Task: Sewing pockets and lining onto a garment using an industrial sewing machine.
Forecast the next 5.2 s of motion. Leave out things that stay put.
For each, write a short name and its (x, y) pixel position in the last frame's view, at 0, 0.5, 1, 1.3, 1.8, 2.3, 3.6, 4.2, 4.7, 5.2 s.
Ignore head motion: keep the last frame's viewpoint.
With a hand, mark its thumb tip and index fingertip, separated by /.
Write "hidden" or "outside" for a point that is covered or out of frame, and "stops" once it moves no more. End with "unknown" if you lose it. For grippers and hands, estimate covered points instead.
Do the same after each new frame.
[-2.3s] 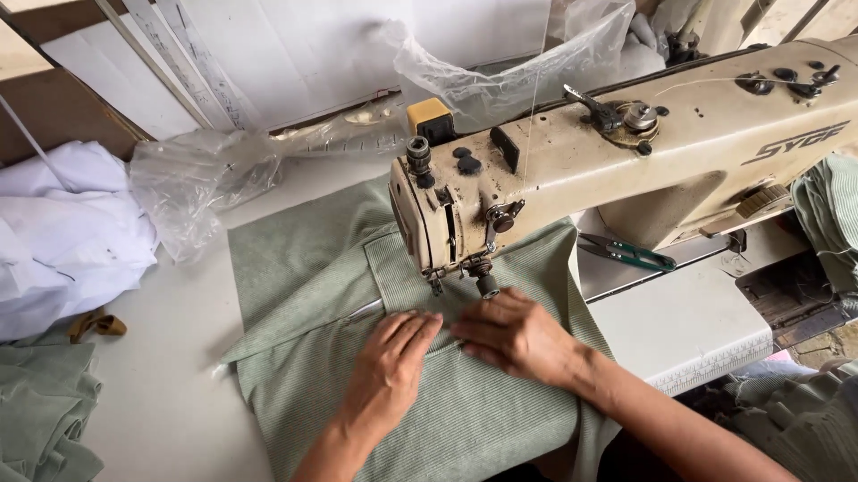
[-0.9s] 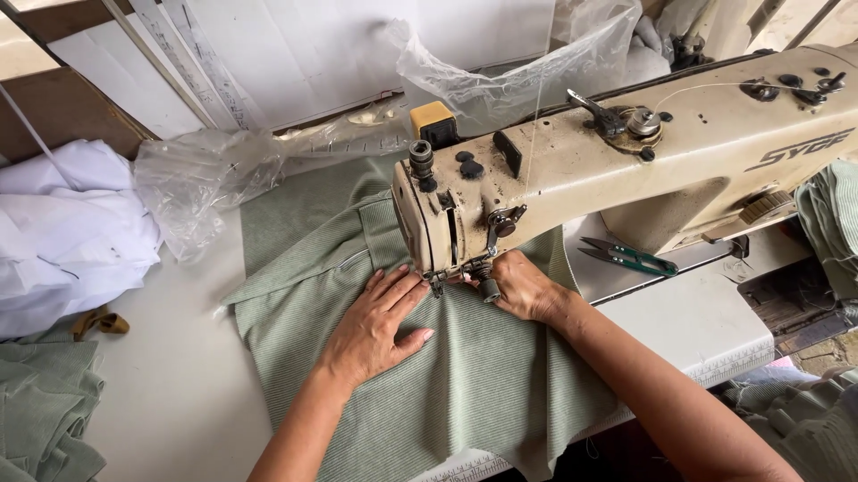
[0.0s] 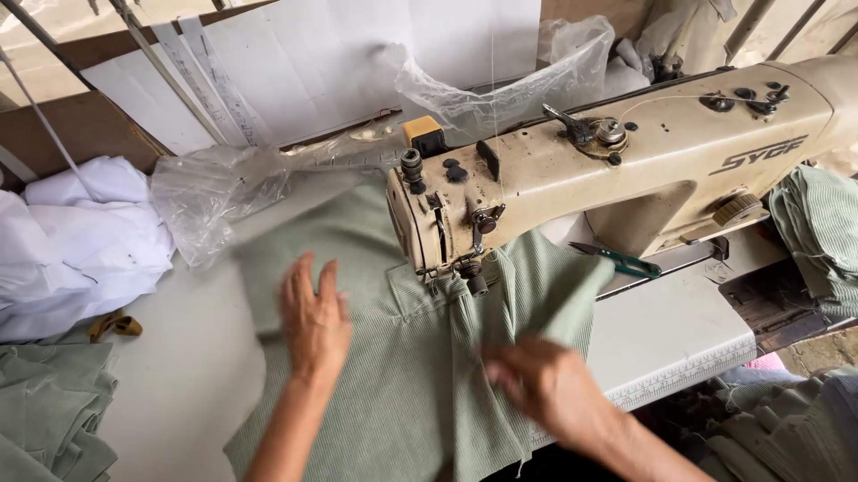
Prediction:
large green ribbed garment panel: (402, 328) (409, 325) (402, 324) (381, 315) (377, 346) (371, 355) (381, 345) stops
small green ribbed pocket piece: hidden hidden hidden hidden hidden outside hidden (413, 412) (458, 466) outside
left hand: (339, 293)/(331, 262) (417, 296)/(407, 264) (376, 291)/(347, 267) (346, 289)/(331, 254) (329, 340)/(305, 296) (55, 418)/(22, 408) unknown
right hand: (489, 370)/(498, 366) (489, 290)/(484, 270) (486, 294)/(493, 263) (482, 292)/(488, 271) (448, 338)/(450, 267) (466, 329)/(463, 271) (528, 353)/(514, 341) (470, 378)/(450, 337) outside outside/(477, 472)

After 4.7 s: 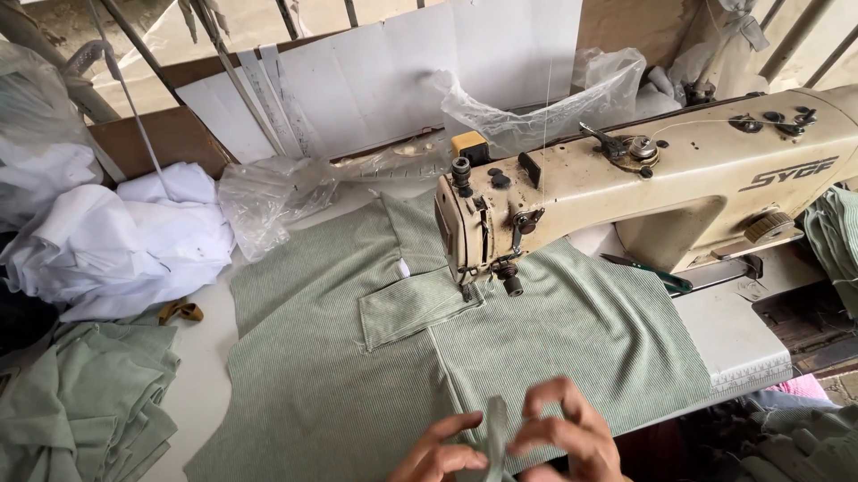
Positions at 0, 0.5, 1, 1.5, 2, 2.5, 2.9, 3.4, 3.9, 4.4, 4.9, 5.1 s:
large green ribbed garment panel: (429, 335) (429, 335) (429, 335) (435, 326) (426, 328) (426, 328) (426, 328) (426, 328) (427, 322) (417, 317) stops
small green ribbed pocket piece: (496, 445) (490, 474) (454, 396) (461, 391) (436, 379) (434, 375) (434, 372) (437, 361) (449, 375) (435, 362) (431, 354) (430, 354)
left hand: (466, 471)/(479, 456) (401, 481)/(404, 444) (394, 363)/(387, 361) (426, 336)/(421, 322) (478, 319)/(478, 315) (484, 323)/(483, 311) (481, 319)/(473, 316) (486, 316)/(479, 313) (499, 355)/(492, 319) (482, 343)/(475, 306) (477, 333)/(475, 305) (475, 334)/(476, 304)
right hand: (510, 466)/(506, 459) (512, 463)/(512, 456) (491, 324)/(496, 324) (484, 321)/(501, 324) (501, 323)/(507, 321) (483, 334)/(483, 323) (490, 356)/(498, 315) (502, 353)/(502, 331) (508, 328)/(523, 338) (487, 295)/(484, 287) (517, 297)/(532, 314) (523, 303)/(528, 310)

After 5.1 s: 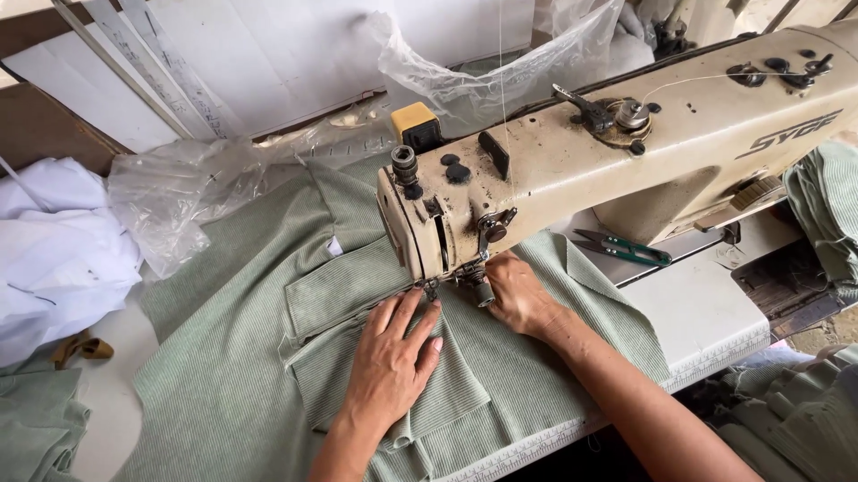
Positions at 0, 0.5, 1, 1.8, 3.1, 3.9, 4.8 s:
large green ribbed garment panel: (369, 315) (370, 314) (363, 322) (360, 321) (355, 308) (343, 283) (343, 284)
small green ribbed pocket piece: (389, 371) (388, 375) (386, 380) (376, 378) (369, 349) (359, 311) (357, 311)
left hand: (439, 341)/(437, 306) (437, 347)/(437, 311) (367, 441)/(371, 392) (371, 393)/(374, 371) (447, 409)/(453, 360) (447, 368)/(420, 315) (415, 328)/(418, 322)
right hand: (490, 290)/(496, 299) (490, 289)/(500, 300) (479, 356)/(472, 338) (452, 408)/(480, 405) (479, 400)/(455, 375) (438, 350)/(436, 323) (439, 326)/(436, 321)

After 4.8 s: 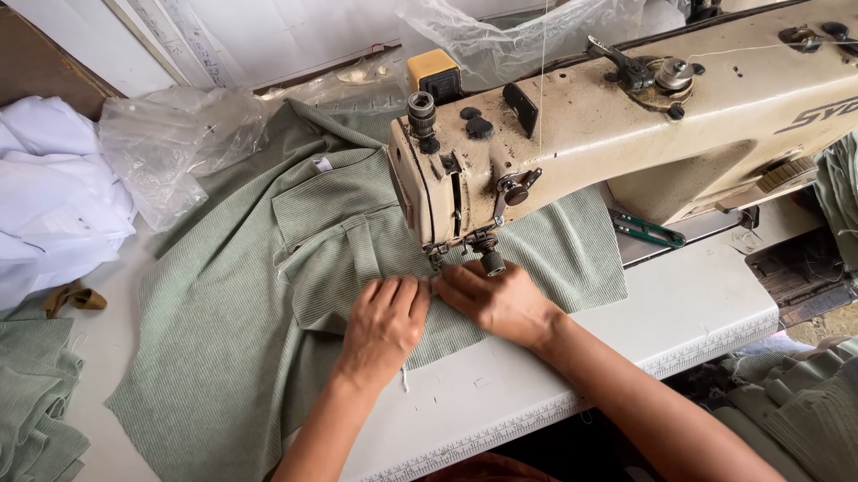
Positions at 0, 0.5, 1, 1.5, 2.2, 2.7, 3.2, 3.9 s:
large green ribbed garment panel: (346, 248) (344, 245) (346, 237) (347, 237) (323, 327) (308, 349) (305, 352) (325, 323)
small green ribbed pocket piece: (362, 274) (357, 274) (354, 261) (353, 259) (400, 350) (414, 370) (414, 368) (413, 350)
left hand: (420, 295)/(423, 289) (411, 315)/(436, 290) (410, 297)/(429, 270) (411, 297)/(430, 267) (374, 398)/(317, 408) (343, 353)/(347, 306) (350, 339)/(351, 310) (424, 320)/(421, 301)
right hand: (446, 294)/(443, 289) (469, 304)/(449, 294) (460, 270)/(449, 264) (460, 265)/(463, 263) (509, 247)/(505, 251) (490, 428)/(483, 369) outside/(358, 468) (475, 329)/(467, 318)

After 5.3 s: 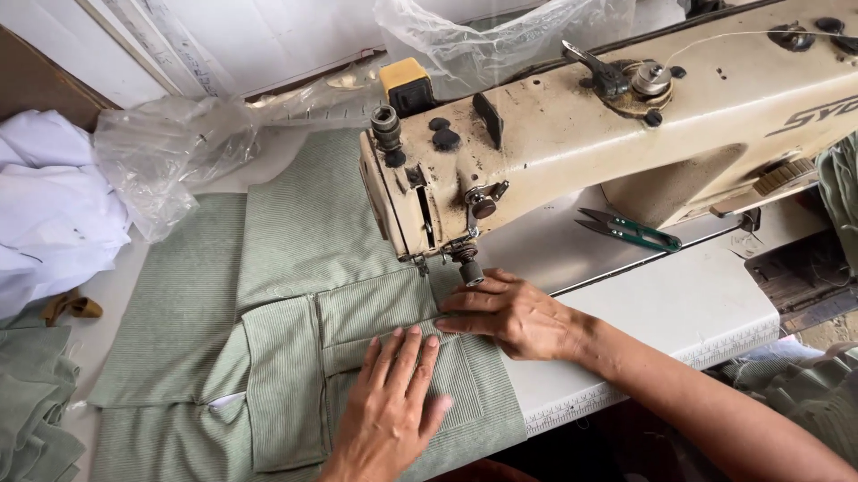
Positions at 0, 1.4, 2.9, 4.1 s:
small green ribbed pocket piece: (395, 355) (400, 326) (396, 326) (379, 352)
left hand: (450, 400)/(435, 341) (408, 321)/(401, 309) (403, 323)/(392, 317) (402, 359)/(404, 343)
right hand: (478, 332)/(436, 325) (421, 319)/(410, 287) (425, 302)/(410, 283) (442, 356)/(436, 353)

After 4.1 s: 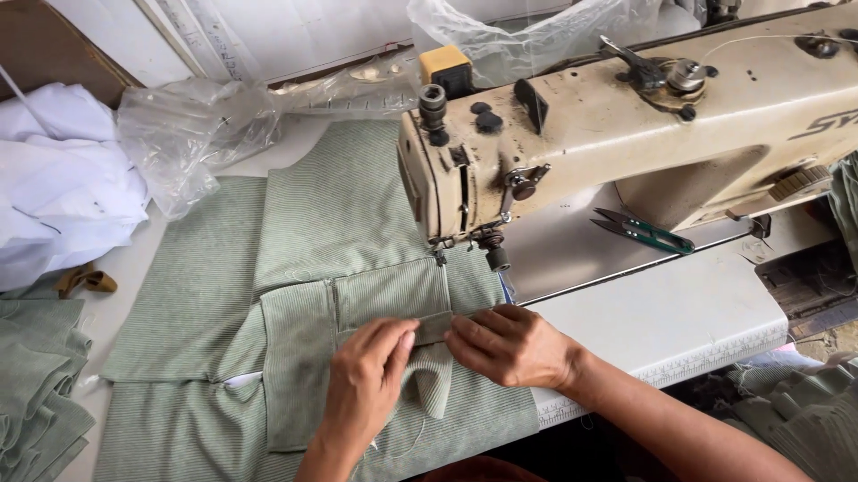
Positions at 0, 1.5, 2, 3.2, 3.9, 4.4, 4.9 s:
large green ribbed garment panel: (328, 308) (319, 304) (324, 295) (329, 286) (319, 295) (327, 291) (330, 284)
small green ribbed pocket piece: (395, 335) (391, 315) (397, 321) (397, 297) (395, 304) (395, 298) (389, 283)
left hand: (418, 343)/(419, 328) (414, 317)/(432, 303) (407, 322)/(438, 297) (414, 301)/(437, 277) (388, 334)/(397, 316) (419, 317)/(416, 305) (418, 303)/(436, 284)
right hand: (458, 340)/(453, 338) (463, 325)/(442, 303) (464, 355)/(452, 343) (466, 320)/(445, 304) (475, 325)/(452, 314) (477, 336)/(465, 326) (469, 311)/(458, 307)

